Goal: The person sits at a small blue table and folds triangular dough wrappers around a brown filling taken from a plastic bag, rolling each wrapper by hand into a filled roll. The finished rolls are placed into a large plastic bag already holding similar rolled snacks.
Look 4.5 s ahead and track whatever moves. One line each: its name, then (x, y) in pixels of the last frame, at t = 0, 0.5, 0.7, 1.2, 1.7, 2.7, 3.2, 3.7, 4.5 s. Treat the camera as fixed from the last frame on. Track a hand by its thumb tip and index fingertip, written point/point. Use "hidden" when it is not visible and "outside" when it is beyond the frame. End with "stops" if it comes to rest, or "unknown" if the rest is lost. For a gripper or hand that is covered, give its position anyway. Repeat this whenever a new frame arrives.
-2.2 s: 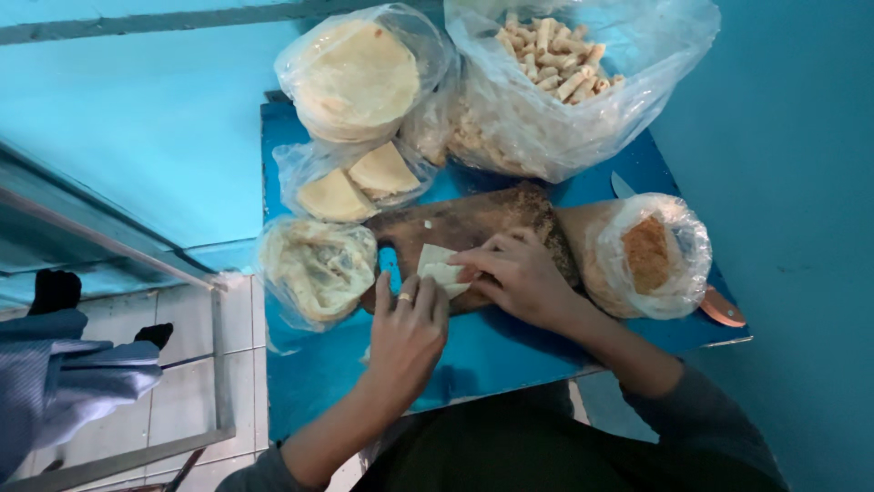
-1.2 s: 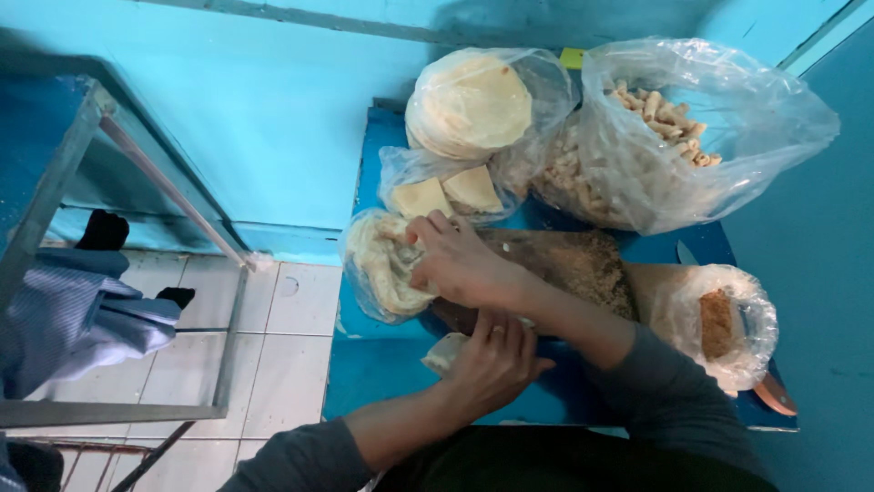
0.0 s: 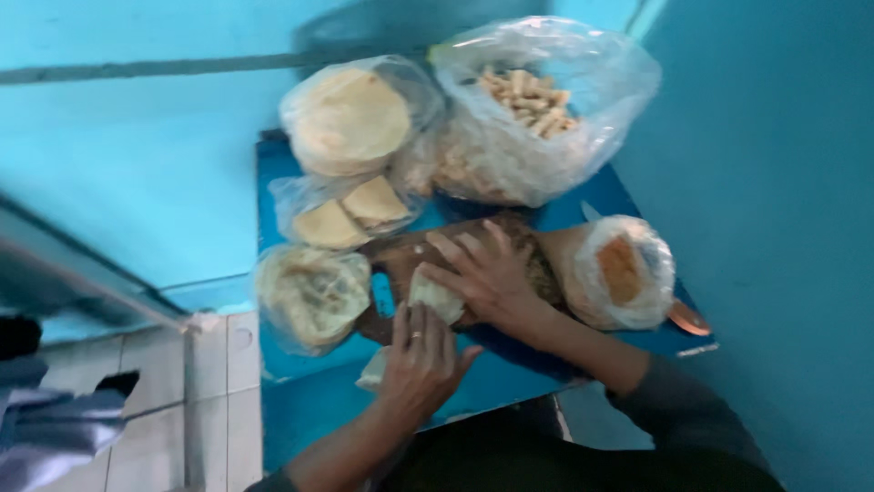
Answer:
dough wrapper formed into a filled roll: (436, 290) (427, 296) (427, 296) (427, 296) (427, 296) (426, 292) (425, 291) (422, 291) (417, 287)
left hand: (477, 352)/(437, 317) (450, 346)/(426, 330) (423, 339)/(412, 329) (411, 333)/(394, 323) (416, 334)/(405, 322) (415, 328)/(415, 316) (421, 323)/(421, 301) (422, 327)/(417, 321) (416, 310)/(411, 304)
right hand: (451, 284)/(425, 263) (621, 282)/(628, 248) (595, 303)/(594, 266) (599, 279)/(612, 258) (443, 309)/(453, 282) (449, 302)/(456, 272) (443, 302)/(450, 270) (446, 314)/(435, 282) (432, 308)/(428, 285)

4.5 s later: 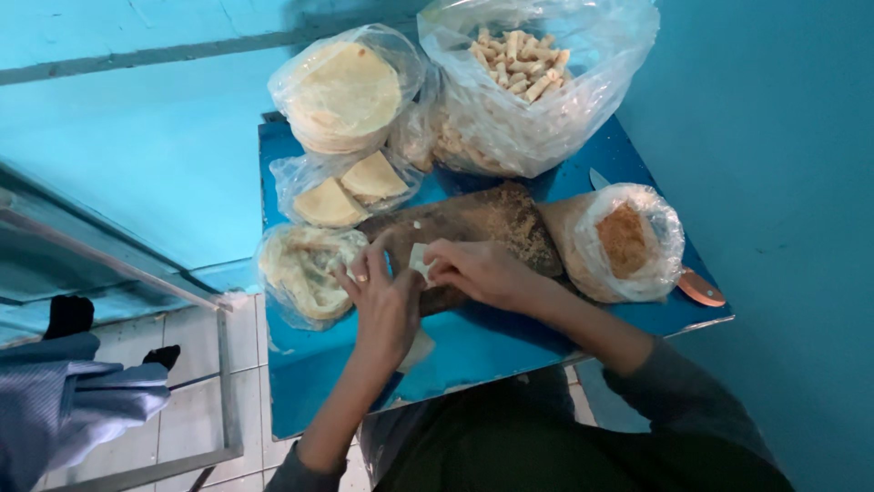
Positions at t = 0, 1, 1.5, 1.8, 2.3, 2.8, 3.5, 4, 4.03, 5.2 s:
dough wrapper formed into a filled roll: (421, 262) (422, 262) (419, 260) (421, 255) (415, 250) (410, 246) (429, 254) (531, 81) (565, 41) hidden
left hand: (421, 285)/(416, 279) (422, 287)/(419, 274) (418, 287)/(416, 273) (418, 274)/(413, 246) (405, 257)/(392, 223) (405, 258)/(391, 227) (426, 266)/(427, 253) (414, 265)/(394, 233) (409, 262)/(391, 237) (434, 206)/(471, 152)
right hand: (436, 282)/(431, 260) (438, 274)/(437, 257) (436, 271)/(433, 249) (436, 273)/(432, 254) (427, 255)/(420, 238) (425, 262)/(410, 230) (439, 266)/(423, 231) (530, 119)/(551, 56) (542, 81)/(571, 12) (555, 212)/(528, 180)

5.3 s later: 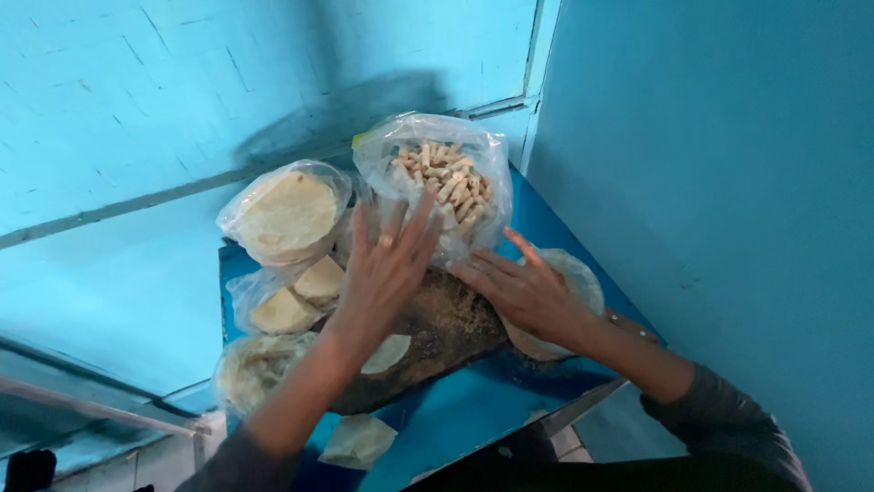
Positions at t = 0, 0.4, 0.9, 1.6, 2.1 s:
left hand: (408, 261)/(425, 223) (398, 265)/(400, 248) (394, 276)/(397, 247) (431, 389)/(443, 380) (438, 416)/(435, 395)
right hand: (491, 286)/(457, 265) (483, 281)/(464, 258) (504, 220)/(456, 201) (452, 387)/(451, 355) (455, 400)/(454, 348)

